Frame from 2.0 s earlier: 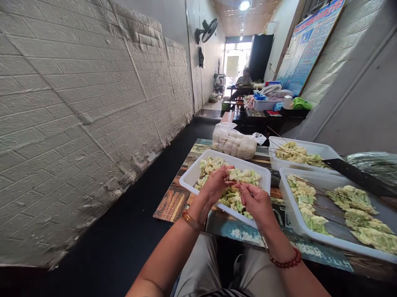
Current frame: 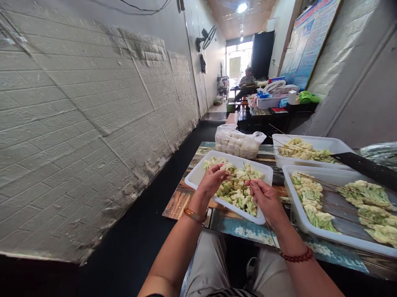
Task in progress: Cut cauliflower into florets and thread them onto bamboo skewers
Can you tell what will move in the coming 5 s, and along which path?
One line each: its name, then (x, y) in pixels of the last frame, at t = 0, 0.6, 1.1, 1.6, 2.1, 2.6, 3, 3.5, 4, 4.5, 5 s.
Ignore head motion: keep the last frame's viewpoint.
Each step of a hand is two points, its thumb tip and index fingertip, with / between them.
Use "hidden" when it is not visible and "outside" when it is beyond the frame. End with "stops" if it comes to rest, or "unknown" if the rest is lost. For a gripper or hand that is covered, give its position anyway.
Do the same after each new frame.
bamboo skewer with cauliflower florets: (249, 177) (238, 181) (235, 184) (235, 184) (235, 184) (236, 185) (238, 185) (236, 185) (234, 184) (235, 181) (236, 179)
left hand: (228, 171)/(226, 167) (225, 169)/(226, 171) (225, 170)/(225, 173) (224, 170)/(225, 172) (226, 172)/(224, 174) (228, 174)/(225, 176) stops
right hand: (251, 182)/(245, 185) (240, 186)/(236, 190) (237, 190)/(233, 192) (236, 190)/(233, 193) (235, 190)/(234, 193) (237, 190)/(236, 196) (238, 190)/(237, 196) (237, 190)/(234, 192) (235, 188)/(233, 196) (235, 185)/(231, 193) (237, 184)/(235, 194)

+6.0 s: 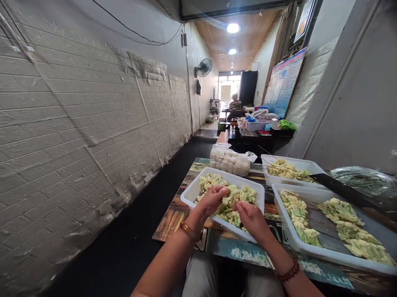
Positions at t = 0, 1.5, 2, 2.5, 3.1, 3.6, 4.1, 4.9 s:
bamboo skewer with cauliflower florets: (238, 200) (241, 196) (244, 195) (245, 194) (241, 198) (254, 190) (254, 190) (247, 193)
small cauliflower floret: (228, 192) (224, 188) (226, 186) (227, 183) (237, 190) hidden hidden hidden
pale cauliflower floret: hidden hidden hidden hidden hidden hidden (236, 195) (227, 192)
left hand: (230, 189)/(227, 197) (221, 182)/(225, 184) (223, 181)/(225, 183) (226, 183)/(227, 180) (241, 189)/(239, 194) (228, 183)/(229, 184) (237, 201)/(238, 200) (229, 187)/(225, 187)
right hand: (237, 204)/(234, 213) (243, 200)/(239, 205) (245, 198)/(242, 200) (245, 199)/(241, 201) (239, 205)/(238, 212) (253, 195)/(249, 195) (253, 196)/(250, 193) (249, 199)/(244, 198)

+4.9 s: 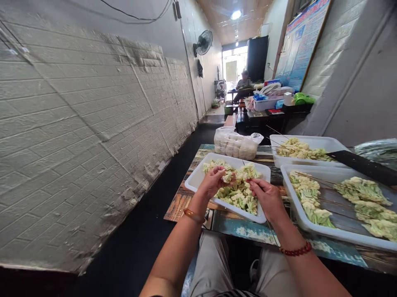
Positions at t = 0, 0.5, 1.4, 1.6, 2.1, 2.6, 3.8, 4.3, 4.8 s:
bamboo skewer with cauliflower florets: (249, 177) (239, 184) (238, 185) stops
pale cauliflower floret: (227, 177) (219, 171) (219, 171) (219, 171) (221, 170) (219, 170) (220, 171) (221, 174) (223, 175)
left hand: (228, 171)/(225, 171) (221, 169)/(224, 171) (219, 173)/(222, 167) (217, 169)/(222, 168) (221, 170)/(224, 168) (222, 173)/(223, 171) (222, 172)/(223, 172) (225, 174)/(225, 177) (216, 167)/(225, 169)
right hand: (250, 182)/(246, 181) (239, 191)/(237, 190) stops

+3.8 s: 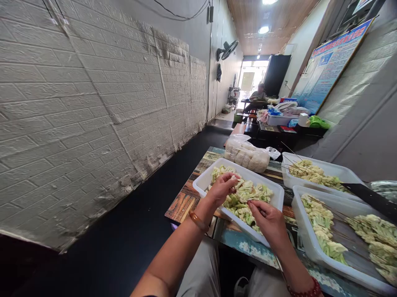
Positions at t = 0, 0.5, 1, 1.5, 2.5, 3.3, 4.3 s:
pale cauliflower floret: (236, 178) (238, 181) (239, 182) (237, 185) (241, 185) (237, 180) (244, 181)
left hand: (239, 179)/(239, 180) (243, 182)/(240, 185) (234, 173)/(241, 176) (239, 181)/(237, 184) (245, 180)/(243, 181) (229, 168)/(237, 173) (237, 175)/(243, 178)

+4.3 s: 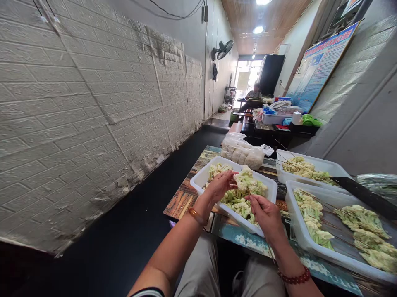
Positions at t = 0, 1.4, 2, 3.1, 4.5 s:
bamboo skewer with cauliflower florets: (249, 190) (241, 193) (244, 191) (247, 188) (246, 192)
left hand: (233, 171)/(238, 174) (237, 177)/(237, 182) (239, 180)/(236, 180) (235, 172)/(239, 177) (239, 178)/(239, 177)
right hand: (251, 197)/(244, 199) (241, 200)/(238, 203) (245, 198)/(242, 200) (249, 196)/(243, 199) (252, 182)/(245, 179)

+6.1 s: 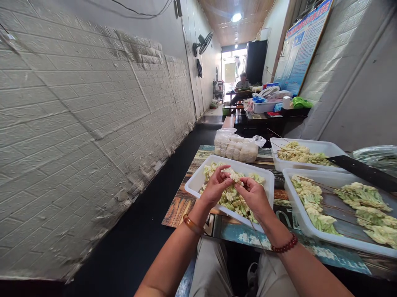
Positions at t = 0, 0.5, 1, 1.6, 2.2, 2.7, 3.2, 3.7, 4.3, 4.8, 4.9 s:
bamboo skewer with cauliflower florets: (238, 185) (237, 185) (237, 185) (239, 188) (231, 186) (237, 182) (242, 182) (249, 181) stops
left hand: (233, 180)/(230, 168) (234, 180)/(233, 173) (238, 183)/(233, 169) (236, 180)/(235, 185) (223, 172)/(228, 175) (233, 180)/(232, 173) (239, 170)/(236, 173) (249, 171)/(240, 173) (249, 169)/(245, 173) (250, 169)/(245, 174) (247, 167)/(244, 173)
right hand: (234, 184)/(236, 182) (234, 184)/(234, 183) (235, 183)/(239, 180) (241, 179)/(238, 173) (233, 193)/(231, 196) (239, 188)/(234, 193) (242, 189)/(237, 194) (250, 189)/(242, 197) (251, 189)/(245, 198) (250, 189)/(242, 196) (251, 188)/(242, 195)

